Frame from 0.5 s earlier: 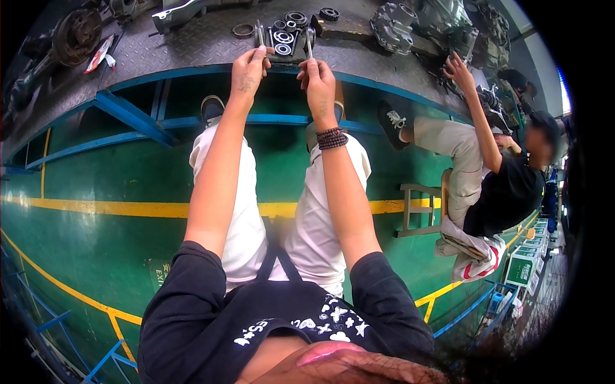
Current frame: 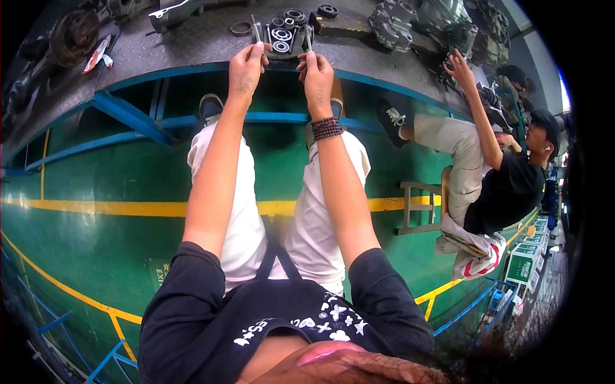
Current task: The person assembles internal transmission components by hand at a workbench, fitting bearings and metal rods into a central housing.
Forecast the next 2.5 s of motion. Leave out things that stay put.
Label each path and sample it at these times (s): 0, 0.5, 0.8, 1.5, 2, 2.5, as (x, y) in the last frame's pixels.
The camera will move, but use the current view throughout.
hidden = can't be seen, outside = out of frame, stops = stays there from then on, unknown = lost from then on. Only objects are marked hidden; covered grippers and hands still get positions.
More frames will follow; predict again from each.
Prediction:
thin silver metal rod: (256, 30) (262, 33) (262, 35) (274, 44) (263, 42) (260, 35)

